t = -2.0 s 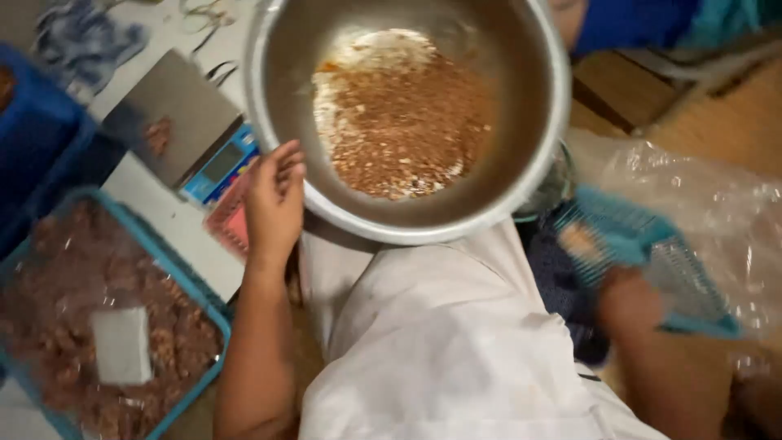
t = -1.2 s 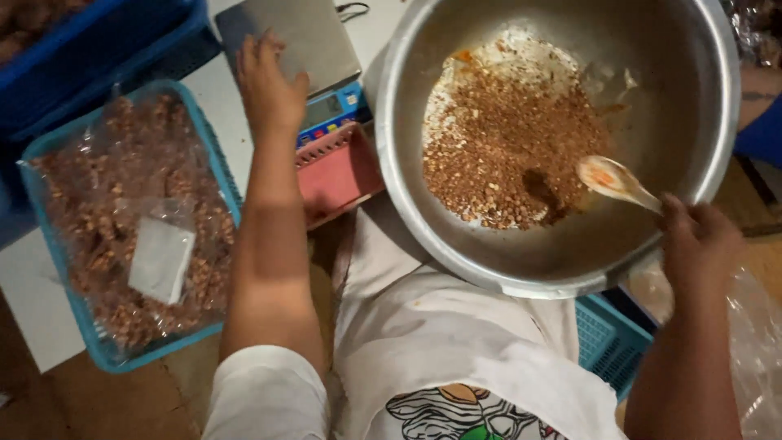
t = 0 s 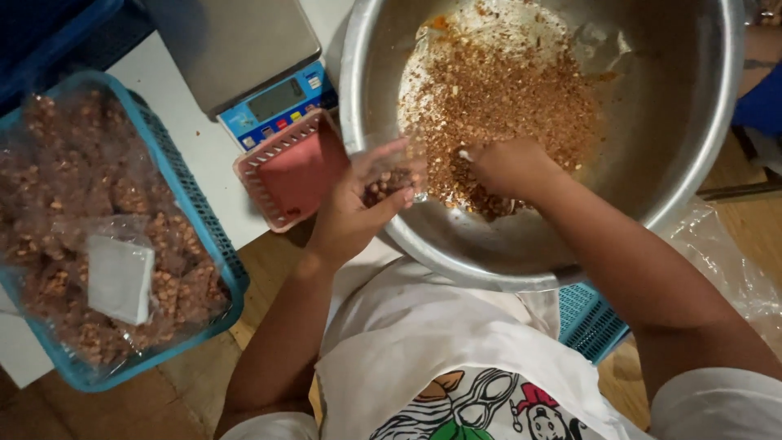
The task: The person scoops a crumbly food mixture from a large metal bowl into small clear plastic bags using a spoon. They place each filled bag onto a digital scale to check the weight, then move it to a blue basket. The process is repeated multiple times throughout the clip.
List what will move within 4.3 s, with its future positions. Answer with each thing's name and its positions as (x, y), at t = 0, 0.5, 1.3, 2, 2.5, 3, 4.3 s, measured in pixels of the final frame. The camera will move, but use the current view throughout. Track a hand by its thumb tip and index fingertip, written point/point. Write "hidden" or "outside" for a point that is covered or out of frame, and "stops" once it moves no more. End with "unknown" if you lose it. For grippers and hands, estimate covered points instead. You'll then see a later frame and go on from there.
white plastic spoon: (470, 161) (447, 202) (439, 206) (505, 129) (541, 164) hidden hidden
small clear plastic bag of peanuts: (389, 178) (378, 187) (370, 195) (422, 206) (464, 193) (449, 177) (392, 171)
left hand: (406, 192)/(396, 134) (404, 200)/(395, 145) (395, 209)/(387, 158) (439, 229)/(453, 187) (467, 225)/(483, 177) (437, 165)/(466, 145) (418, 196)/(394, 130)
right hand: (483, 173)/(486, 163) (428, 187)/(437, 186) (418, 190)/(424, 187) (526, 100)/(515, 105) (559, 187)/(544, 190) (478, 176)/(489, 173) (435, 183)/(445, 182)

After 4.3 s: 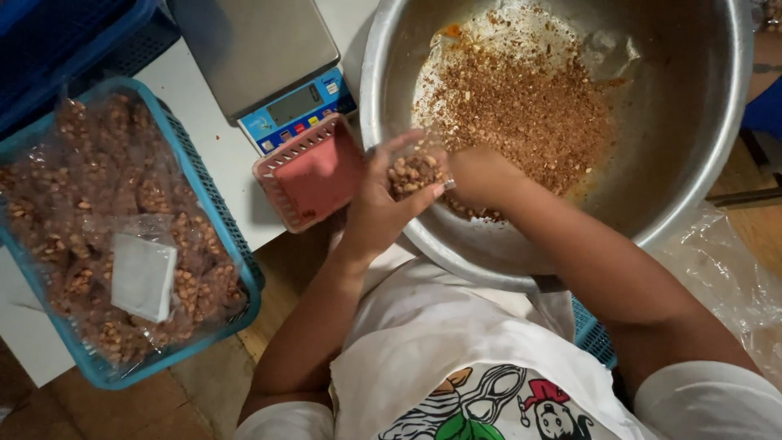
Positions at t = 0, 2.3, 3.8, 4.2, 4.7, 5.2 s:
white plastic spoon: hidden (618, 187) (588, 179) (572, 180) (506, 198) (555, 165)
small clear plastic bag of peanuts: (414, 170) (460, 182) (252, 29) (239, 46) stops
left hand: (439, 194)/(415, 131) (462, 210)/(477, 167) (258, 27)/(261, 13) (224, 127)/(184, 99) (169, 257)/(137, 250) (266, 110)/(224, 76)
right hand: (450, 186)/(459, 186) (659, 172)/(640, 178) (618, 173)/(619, 172) (597, 173)/(595, 167) (508, 189)/(512, 190) (553, 171)/(558, 171)

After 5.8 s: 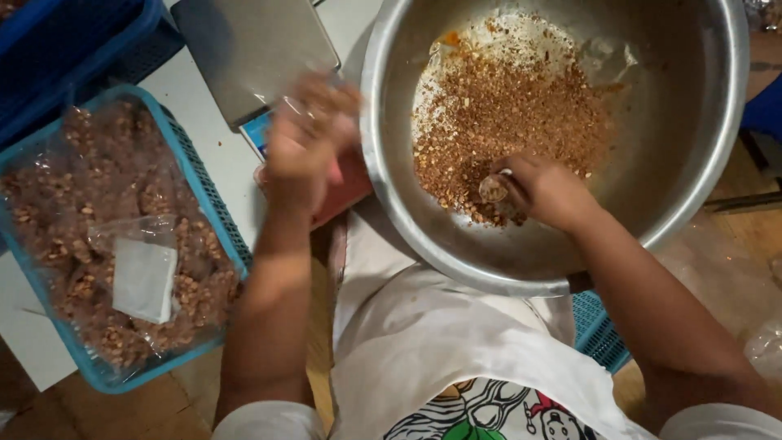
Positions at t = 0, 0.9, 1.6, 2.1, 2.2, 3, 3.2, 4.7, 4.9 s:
white plastic spoon: (496, 185) (465, 200) (436, 211) (467, 198) (464, 199) (442, 202) (461, 171) (618, 163) (587, 157)
small clear plastic bag of peanuts: (315, 104) (429, 172) (425, 172) (418, 167) (417, 168) (416, 170) (421, 187) (248, 60) (248, 61)
left hand: (345, 119)/(322, 76) (444, 191)/(437, 133) (445, 196)/(438, 146) (436, 188)/(428, 137) (436, 190)/(427, 140) (432, 192)/(425, 144) (446, 211)/(443, 160) (290, 91)/(250, 51) (220, 162)/(164, 150)
right hand: (507, 179)/(502, 170) (457, 181)/(462, 174) (424, 162)/(411, 166) (455, 181)/(460, 173) (449, 186)/(454, 172) (439, 166)/(427, 168) (461, 144)/(457, 149) (691, 166)/(675, 164) (642, 162)/(623, 160)

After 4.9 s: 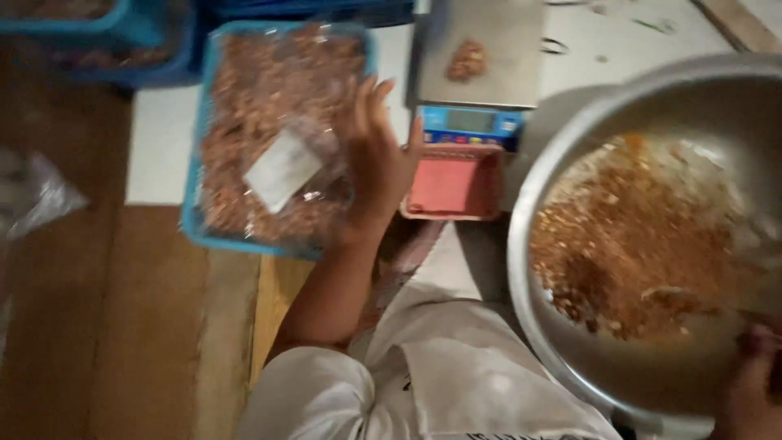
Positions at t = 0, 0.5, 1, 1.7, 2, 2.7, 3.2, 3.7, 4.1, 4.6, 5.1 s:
white plastic spoon: (696, 306) (617, 306) (616, 307) (630, 306) (661, 307) (724, 303) (698, 247) (631, 288) (608, 279) (554, 274) (541, 280)
small clear plastic bag: hidden hidden (264, 185) (205, 169) (340, 119) (543, 177) (522, 183) (567, 206) (551, 201) (499, 199) (491, 199)
left hand: (413, 121)/(388, 89) (249, 186)/(249, 171) (262, 189)/(260, 203) (200, 179)/(197, 154) (305, 164)/(312, 94) (557, 180)/(565, 178) (541, 194)/(538, 192) (555, 203)/(560, 200) (544, 221)/(539, 211) (511, 210)/(532, 184) (500, 199)/(526, 191)
right hand: (754, 342)/(734, 329) (630, 295)/(629, 290) (632, 292)/(634, 290) (640, 306)/(638, 300) (668, 314)/(662, 302) (766, 325)/(764, 313) (727, 261)/(725, 250) (638, 291)/(642, 280) (608, 272)/(616, 265) (549, 266)/(555, 270) (530, 255)/(531, 256)

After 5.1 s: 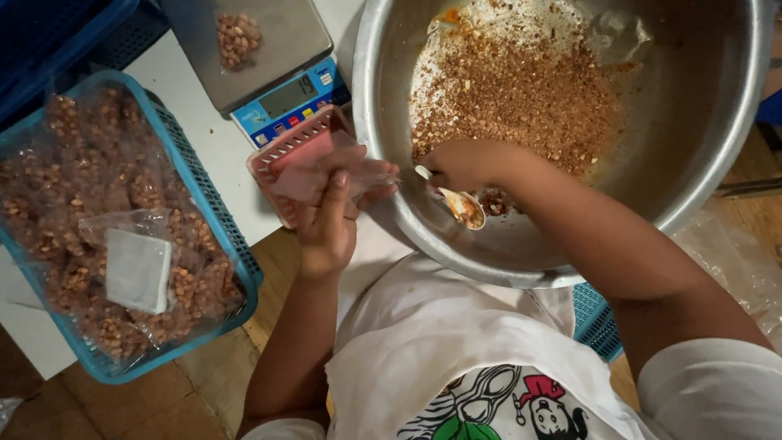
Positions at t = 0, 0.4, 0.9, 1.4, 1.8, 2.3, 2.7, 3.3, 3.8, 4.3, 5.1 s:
white plastic spoon: (455, 202) (481, 188) (446, 167) (455, 168) (477, 166) (451, 177) (452, 184) (494, 126) (565, 143) (469, 177) (517, 164)
small clear plastic bag: (332, 180) (326, 182) (357, 177) (355, 180) (372, 177) (368, 180) (372, 180) (414, 209) (457, 198) (414, 190) (406, 196)
left hand: (340, 175)/(362, 149) (336, 175)/(360, 171) (377, 184)/(382, 173) (375, 187)/(373, 172) (393, 189)/(389, 173) (389, 193)/(387, 178) (393, 197)/(391, 179) (444, 216)/(439, 196) (480, 219)/(477, 197) (444, 203)/(436, 176) (432, 206)/(425, 183)
right hand: (431, 187)/(434, 185) (476, 162)/(473, 170) (442, 155)/(444, 149) (454, 133)/(451, 143) (477, 151)/(484, 146) (446, 169)/(455, 163) (453, 166)/(456, 165) (521, 91)/(512, 89) (609, 165)/(594, 175) (469, 167)/(466, 152) (515, 156)/(520, 150)

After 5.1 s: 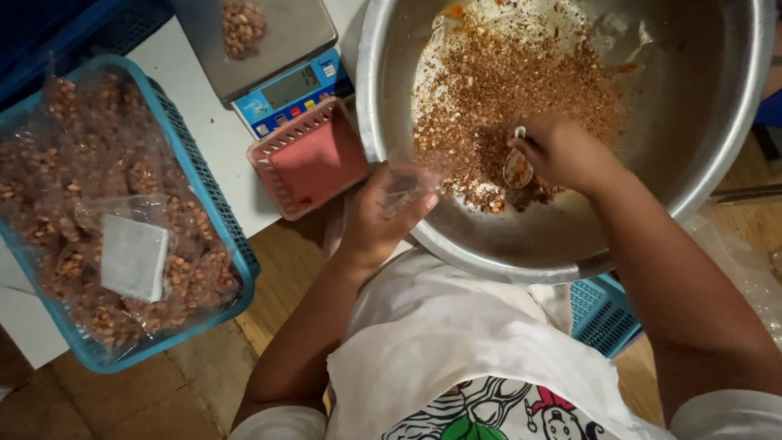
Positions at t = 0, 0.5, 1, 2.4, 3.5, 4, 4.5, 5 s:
white plastic spoon: (518, 161) (485, 186) (475, 205) (512, 161) (456, 204) (451, 141) (536, 142) (546, 125)
small clear plastic bag: (408, 187) (411, 186) (409, 193) (439, 201) (427, 202) (413, 200) (451, 193) (415, 185)
left hand: (433, 198)/(427, 175) (437, 201)/(430, 175) (436, 205)/(429, 181) (462, 216)/(455, 186) (452, 218)/(445, 190) (445, 213)/(435, 191) (469, 217)/(465, 190) (442, 197)/(434, 174)
right hand: (516, 153)/(521, 147) (482, 183)/(486, 177) (457, 194)/(468, 192) (526, 169)/(528, 158) (435, 176)/(437, 181) (451, 106)/(445, 117) (586, 154)/(562, 164) (562, 120)/(558, 112)

